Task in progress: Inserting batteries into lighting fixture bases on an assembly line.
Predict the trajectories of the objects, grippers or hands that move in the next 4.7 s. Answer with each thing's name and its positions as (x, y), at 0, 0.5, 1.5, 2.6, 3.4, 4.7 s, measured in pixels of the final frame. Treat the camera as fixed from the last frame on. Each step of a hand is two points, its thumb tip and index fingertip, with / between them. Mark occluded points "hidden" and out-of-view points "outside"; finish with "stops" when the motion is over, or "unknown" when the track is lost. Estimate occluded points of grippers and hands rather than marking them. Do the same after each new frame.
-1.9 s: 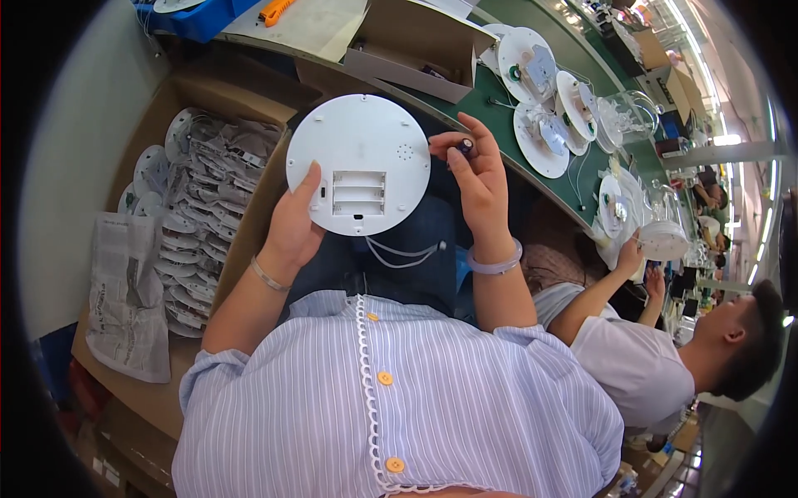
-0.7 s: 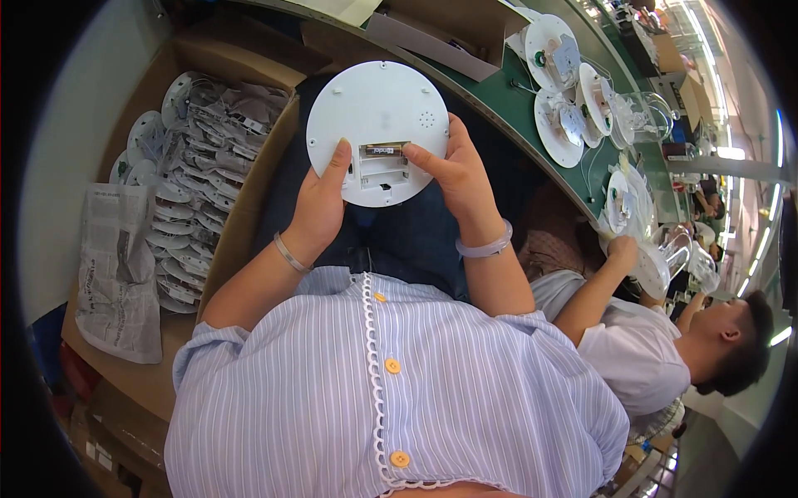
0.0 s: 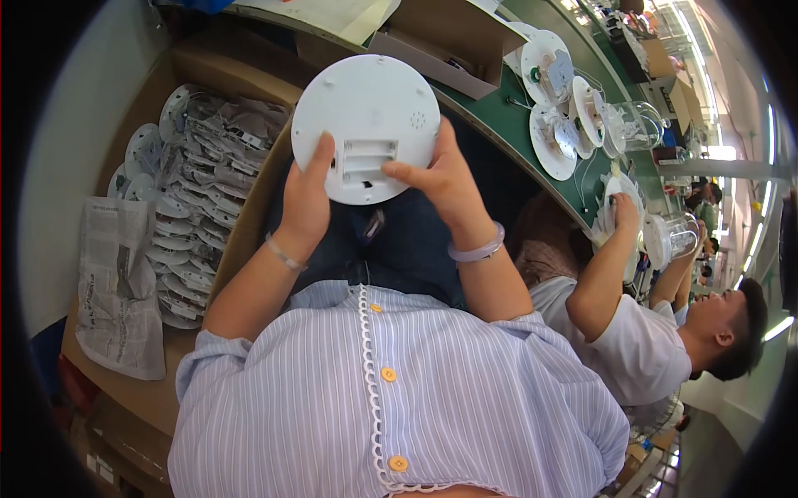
round white fixture base: (365, 128) (327, 165) (376, 167) (384, 150) (366, 111) (350, 104)
blue and gold AA battery: (374, 224) (382, 211) (398, 186) (387, 161) (368, 126) (356, 114)
left hand: (327, 138)/(343, 123) (295, 167)/(310, 161) (346, 167)/(357, 159) (355, 151)/(372, 147) (312, 117)/(334, 105) (306, 112)/(331, 100)
right hand: (387, 166)/(416, 111) (366, 204)/(363, 193) (392, 194)/(403, 177) (411, 159)/(426, 136) (678, 418)/(624, 285) (456, 47)/(466, 38)

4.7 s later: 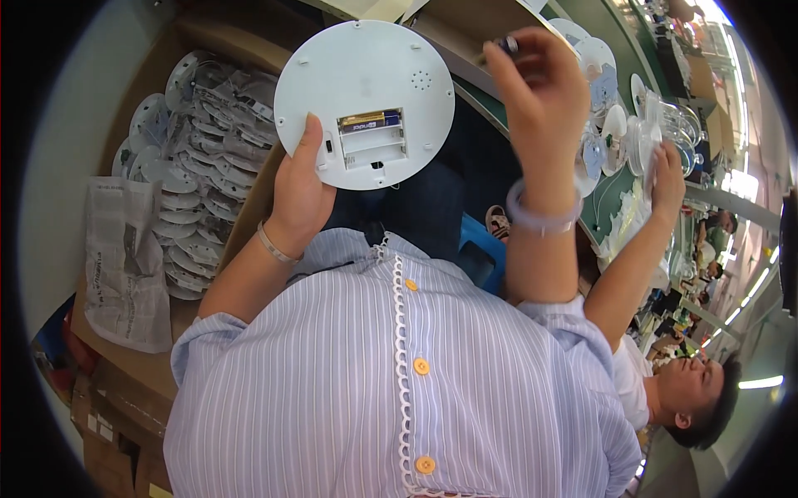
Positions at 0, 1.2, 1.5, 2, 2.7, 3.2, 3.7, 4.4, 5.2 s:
round white fixture base: (364, 105) (380, 102) (365, 95) (353, 112) (345, 104) (344, 105) (357, 109) (359, 104) (155, 65)
blue and gold AA battery: (369, 121) (380, 120) (363, 115) (355, 127) (353, 115) (352, 113) (367, 122) (367, 122) (139, 112)
blue and gold AA battery: (504, 49) (387, 137) (373, 131) (361, 143) (357, 131) (356, 130) (369, 138) (369, 137) (159, 126)
blue and gold AA battery: hidden hidden hidden hidden (409, 129) (426, 134) (370, 156) (367, 152) (180, 139)
left hand: (314, 115)/(344, 96) (364, 136)/(359, 101) (347, 129)/(342, 93) (333, 134)/(331, 107) (309, 118)/(324, 98) (309, 119)/(326, 99) (319, 121)/(336, 101) unknown
right hand: (489, 57)/(502, 46) (429, 133)/(435, 102) (451, 104)/(456, 82) (431, 26)/(424, 15) (416, 135)/(409, 118) (423, 141)/(426, 118) (390, 159)/(401, 133) (388, 148)/(403, 114) (380, 189)/(354, 199)

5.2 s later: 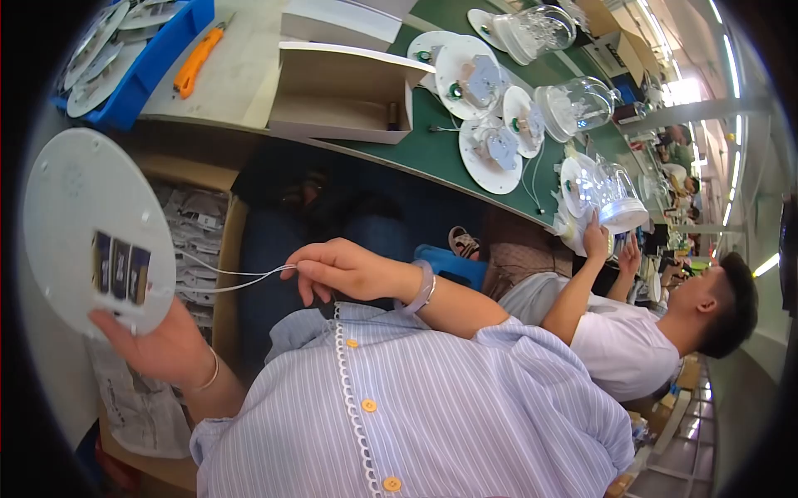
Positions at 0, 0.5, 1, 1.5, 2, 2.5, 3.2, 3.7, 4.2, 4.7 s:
round white fixture base: (97, 233) (115, 410) (125, 389) (295, 179) (572, 76) (517, 88) stops
blue and gold AA battery: (101, 263) (149, 396) (179, 377) (310, 209) hidden hidden hidden hidden hidden hidden
blue and gold AA battery: (120, 270) (139, 422) (165, 399) (321, 226) hidden hidden hidden hidden hidden hidden
blue and gold AA battery: (138, 276) (129, 448) (150, 420) (331, 242) hidden hidden hidden hidden hidden hidden
sheet of newspaper: (143, 405) (143, 405) (143, 405) (143, 405) (143, 405) (143, 405) (143, 405) (113, 414) (83, 357) (152, 266)
left hand: (93, 313)/(89, 270) (163, 478)/(118, 467) (179, 467)/(122, 445) (276, 258)/(267, 215) (258, 248)/(233, 202) (179, 267)/(153, 252) (210, 277)/(205, 267) (132, 357)/(96, 351) (108, 324)/(82, 329) (195, 263)/(193, 232)
right hand: (303, 267)/(289, 282) (299, 318)/(287, 337) (311, 304)/(296, 320) (381, 233)/(365, 180) (573, 121)/(581, 106) (517, 125)/(521, 107) (476, 161)/(475, 149) (447, 157)/(445, 148) (427, 161)/(424, 153) (429, 178)/(420, 173)

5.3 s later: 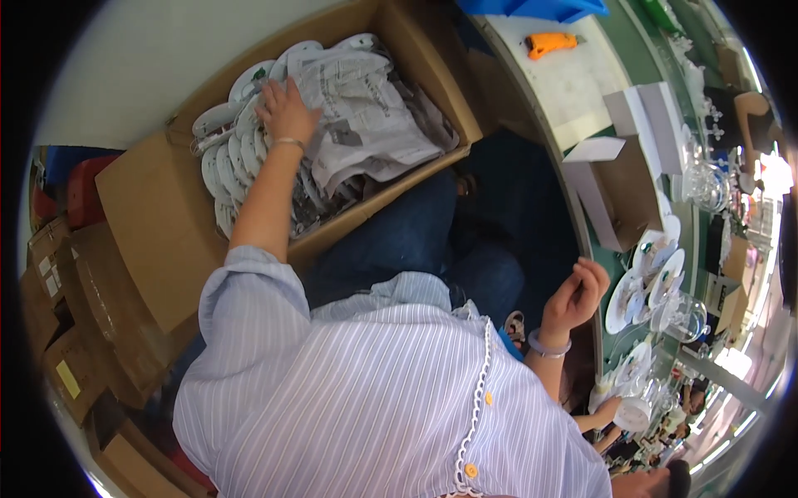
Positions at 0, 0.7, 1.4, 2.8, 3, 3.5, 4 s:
round white fixture base: hidden (296, 99) (396, 89) (548, 224) (551, 220) (550, 223) (557, 222)
blue and gold AA battery: hidden hidden hidden hidden hidden (616, 221) (592, 246)
left hand: (319, 106)/(295, 76) (335, 90)/(325, 75) (381, 118)/(362, 121) (538, 203)/(542, 199) (541, 198)/(545, 195) (540, 203)/(543, 201) (541, 211)/(547, 199)
right hand: (580, 275)/(578, 269) (541, 271)/(538, 263) (522, 236)/(515, 212) (601, 209)/(597, 209) (607, 207)/(602, 208) (608, 230)/(624, 211) (590, 259)/(598, 249)

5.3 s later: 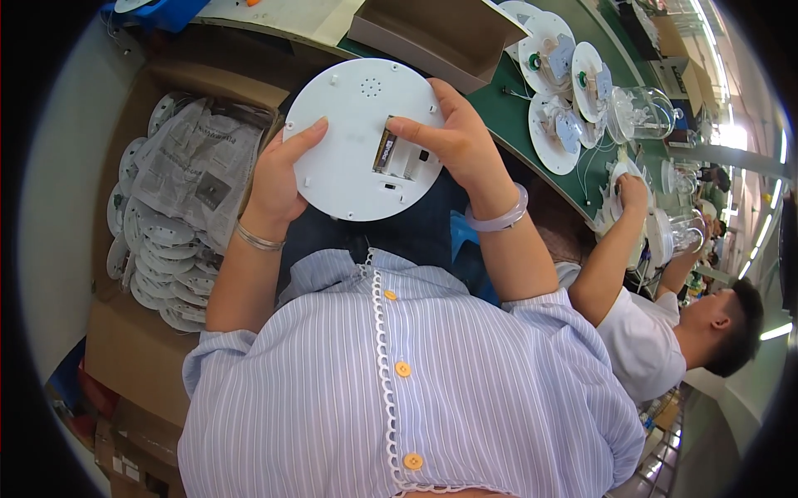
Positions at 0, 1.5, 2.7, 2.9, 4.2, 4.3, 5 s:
round white fixture base: (363, 139) (355, 114) (365, 113) (367, 112) (365, 100) (365, 102) (344, 110)
blue and gold AA battery: (385, 147) (373, 110) (383, 107) (385, 106) (385, 91) (385, 92) (364, 100)
blue and gold AA battery: hidden hidden hidden hidden (401, 88) (400, 86) (380, 90)
left hand: (322, 123)/(338, 107) (315, 108)/(331, 96) unknown
right hand: (392, 125)/(401, 93) (401, 35)/(410, 43) (447, 47)/(434, 43) (435, 39)/(424, 27) (409, 90)/(430, 65) (409, 86)/(426, 66) (380, 96)/(398, 73)

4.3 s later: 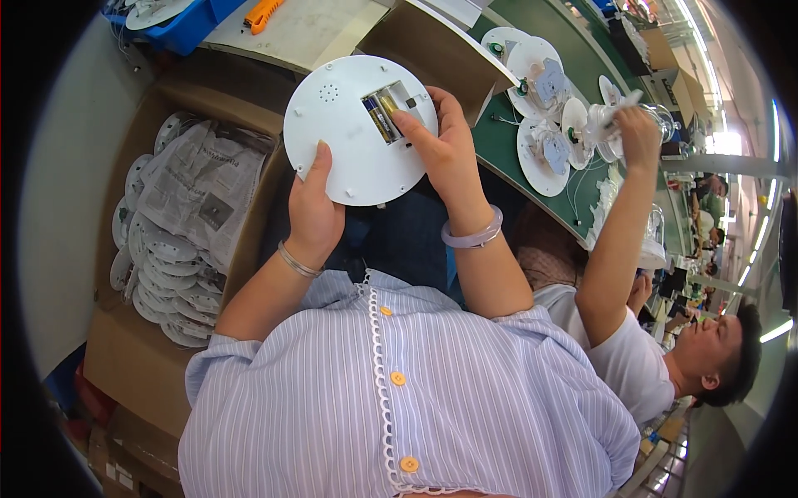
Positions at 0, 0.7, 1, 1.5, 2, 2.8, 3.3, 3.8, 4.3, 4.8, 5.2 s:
round white fixture base: (360, 131) (340, 138) (334, 122) (330, 135) (338, 124) (363, 142) (364, 142) (368, 143) (372, 148) (351, 121) (238, 89)
blue and gold AA battery: (379, 121) (359, 129) (349, 111) (342, 124) (351, 112) (380, 133) (383, 134) (391, 138) (397, 147) (342, 106) hidden
blue and gold AA battery: (393, 115) (373, 120) (367, 103) (352, 118) (362, 109) (395, 128) (397, 129) (406, 134) (412, 144) (368, 97) hidden
blue and gold AA battery: hidden hidden hidden hidden hidden (443, 135) (425, 131) (422, 127) (429, 142) (394, 87) hidden
left hand: (319, 143)/(328, 122) (296, 164)/(312, 135) (282, 144)/(293, 119) (294, 144)/(309, 131) (299, 126)/(315, 114) (318, 148)/(330, 129) (316, 154)/(332, 134) (321, 155)/(335, 133) (319, 161)/(338, 135) (237, 149)/(291, 112) (193, 143)/(233, 80)
right hand: (400, 115)/(417, 95) (373, 125)/(390, 103) (395, 91)/(410, 76) (362, 57)/(367, 72) (365, 49)/(366, 43) (445, 146)/(455, 121) (427, 145)/(442, 131) (427, 120)/(433, 99) (425, 116)/(432, 107) (382, 180)/(344, 150) (350, 204)/(324, 189)

